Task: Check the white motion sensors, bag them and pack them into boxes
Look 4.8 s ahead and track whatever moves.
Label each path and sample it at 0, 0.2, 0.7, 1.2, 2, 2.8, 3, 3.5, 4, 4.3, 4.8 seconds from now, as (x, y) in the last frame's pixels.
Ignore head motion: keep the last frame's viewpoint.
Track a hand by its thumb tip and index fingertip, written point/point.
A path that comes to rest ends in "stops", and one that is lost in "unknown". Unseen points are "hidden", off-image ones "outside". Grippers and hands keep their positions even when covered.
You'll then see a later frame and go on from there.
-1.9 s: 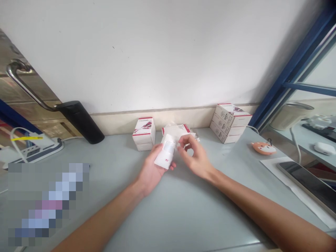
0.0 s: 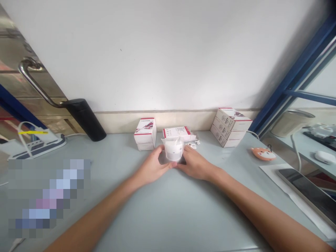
white motion sensor: (174, 150) (169, 150) (162, 144) (167, 145) (173, 141) (171, 157) (169, 161) (175, 145) (164, 147) (162, 162) (179, 142)
clear plastic bag: (174, 147) (169, 147) (160, 142) (165, 144) (172, 139) (170, 158) (167, 163) (172, 145) (163, 144) (162, 160) (178, 144)
left hand: (176, 162)/(174, 148) (172, 152)/(172, 144) (155, 136)/(158, 132) (158, 139)/(159, 133) (168, 153)/(158, 131) (171, 150)/(169, 150) (168, 148)/(168, 158) (165, 150)/(172, 150) (155, 136)/(164, 146) (161, 142)/(168, 144) (167, 147)/(174, 154)
right hand: (173, 165)/(170, 156) (171, 165)/(169, 150) (175, 147)/(175, 144) (187, 142)/(181, 141) (186, 136)/(186, 141) (181, 147)/(180, 143) (180, 148)/(177, 144) (185, 141)/(186, 139) (177, 150)/(176, 139) (163, 176)/(162, 148) (174, 154)/(180, 128)

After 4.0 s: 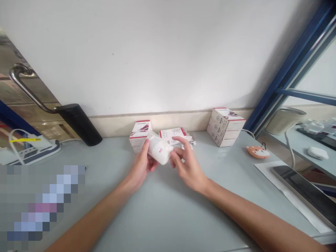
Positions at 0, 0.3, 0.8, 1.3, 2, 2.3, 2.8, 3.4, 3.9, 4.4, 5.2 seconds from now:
white motion sensor: (159, 149) (157, 164) (174, 144) (208, 122) (203, 122) (204, 122) (180, 142) (174, 146) (166, 152) hidden hidden
clear plastic bag: (158, 146) (157, 162) (172, 146) (206, 124) (202, 124) (202, 124) (179, 143) (174, 146) (166, 152) hidden hidden
red and white cardboard box: (173, 137) (173, 137) (173, 137) (173, 137) (177, 134) (178, 133) (165, 155) (159, 156) (165, 156) (165, 157) (168, 157)
left hand: (149, 139)/(159, 148) (156, 145)/(163, 146) (161, 150)/(169, 156) (173, 156)/(175, 157) unknown
right hand: (171, 152)/(171, 141) (158, 179)/(156, 151) (169, 156)/(174, 130) (212, 116)/(206, 117) (200, 121)/(210, 123) (198, 123)/(208, 122) (179, 155)/(181, 139) (171, 153)/(170, 140) (170, 157)/(175, 140) (174, 153)/(170, 136) (175, 153)/(169, 145)

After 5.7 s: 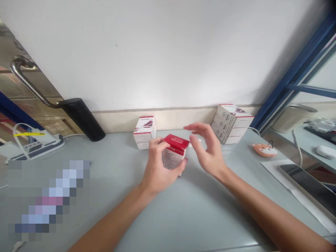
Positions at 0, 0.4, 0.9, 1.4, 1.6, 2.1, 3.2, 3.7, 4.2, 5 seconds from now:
small white mounting bracket: (190, 142) (190, 142) (190, 143) (189, 144) (189, 144) (183, 148) (176, 144) (175, 144) (174, 145) (172, 140)
small packet of screws: hidden hidden hidden hidden hidden hidden (198, 141) (180, 150) hidden hidden
left hand: (181, 160)/(171, 145) (178, 154)/(170, 140) (180, 156)/(181, 140) (180, 159)/(179, 147) (177, 154)/(164, 143) (180, 157)/(175, 152) (180, 155)/(177, 148) (178, 160)/(183, 159) (177, 154)/(180, 151) (173, 149)/(163, 136)
right hand: (191, 139)/(187, 131) (192, 139)/(188, 136) (181, 143)/(181, 133) (198, 127)/(183, 130) (189, 146)/(186, 143) (187, 153)/(189, 152) (199, 141)/(195, 140) (183, 152)/(181, 152) (181, 145)/(189, 147) (181, 147)/(181, 137)

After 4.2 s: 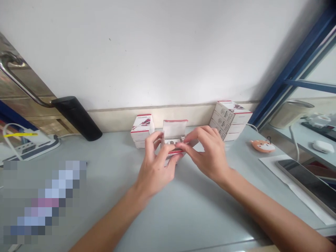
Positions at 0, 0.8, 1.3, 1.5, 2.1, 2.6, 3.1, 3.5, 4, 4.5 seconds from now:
red and white cardboard box: (173, 149) (171, 152) (176, 153) (175, 153) (173, 132) (160, 136) (157, 132) stops
red and white cardboard box: (234, 112) (234, 112) (234, 112) (234, 112) (234, 112) (234, 112) (234, 112) (233, 112) (164, 137) (185, 149)
left hand: (176, 152)/(178, 149) (172, 148)/(161, 134) (176, 149)/(163, 134) (174, 150)/(169, 139) (152, 136)/(149, 134) (141, 136)/(135, 128) (138, 135)/(133, 129) (139, 136)/(129, 126) (170, 142)/(158, 131) (180, 162)/(175, 140)
right hand: (179, 143)/(187, 145) (179, 145)/(179, 135) (185, 142)/(186, 137) (183, 147)/(179, 146) (178, 146)/(186, 121) (163, 147)/(152, 140) (180, 124)/(172, 116) (231, 112)/(239, 106) (180, 135)/(176, 137) (197, 125)/(194, 137)

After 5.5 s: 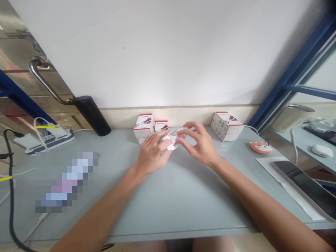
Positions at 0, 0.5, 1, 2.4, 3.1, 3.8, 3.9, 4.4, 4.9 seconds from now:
red and white cardboard box: (164, 145) (175, 143) (196, 138) (191, 139) stops
white motion sensor: (172, 138) (186, 133) (231, 114) (168, 147) (177, 154) (184, 162) (184, 162) (181, 161) (180, 159)
clear plastic bag: (175, 134) (193, 129) (232, 115) hidden (186, 128) stops
left hand: (173, 147)/(171, 145) (177, 147)/(184, 134) (198, 129)/(191, 121) (164, 140)/(175, 138) (171, 146)/(180, 143) (178, 157)/(191, 154) (178, 156)/(192, 156) (174, 156)/(188, 151) (173, 155)/(187, 152)
right hand: (180, 139)/(177, 136) (195, 123)/(194, 126) (252, 108)/(247, 113) (182, 137)/(181, 124) (200, 117)/(199, 128) (229, 104)/(224, 113) (229, 104)/(224, 114) (229, 103)/(224, 113) (223, 108)/(225, 118)

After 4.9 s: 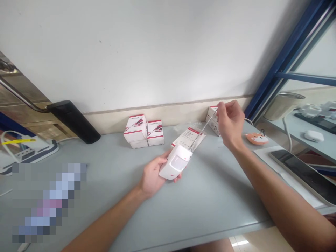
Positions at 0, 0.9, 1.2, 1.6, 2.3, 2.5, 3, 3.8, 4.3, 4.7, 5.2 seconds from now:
white motion sensor: (176, 162) (162, 150) (158, 148) (161, 151) (168, 156) (168, 157) (161, 152) (169, 157) (169, 156) (172, 154) (174, 152)
clear plastic bag: (184, 128) (184, 128) (184, 128) (182, 104) (190, 110) (187, 116) (184, 120) (189, 124) (188, 124) (176, 126) (172, 130)
left hand: (168, 159)/(184, 154) (154, 146)/(168, 144) (150, 140)/(164, 139) (153, 142)/(169, 142) (162, 147)/(179, 148) (161, 146)/(177, 148) (155, 143)/(169, 142) (162, 145)/(178, 145) (163, 145)/(175, 143) (169, 150)/(171, 147) (166, 147)/(171, 139)
right hand: (218, 103)/(220, 114) (187, 132)/(181, 125) (193, 124)/(183, 123) (191, 112)/(190, 114) (196, 120)/(195, 121) (192, 125)/(193, 125) (187, 130)/(186, 130) (192, 135)/(183, 139) (188, 140)/(180, 136) (177, 146)/(170, 143) (172, 154)/(168, 141)

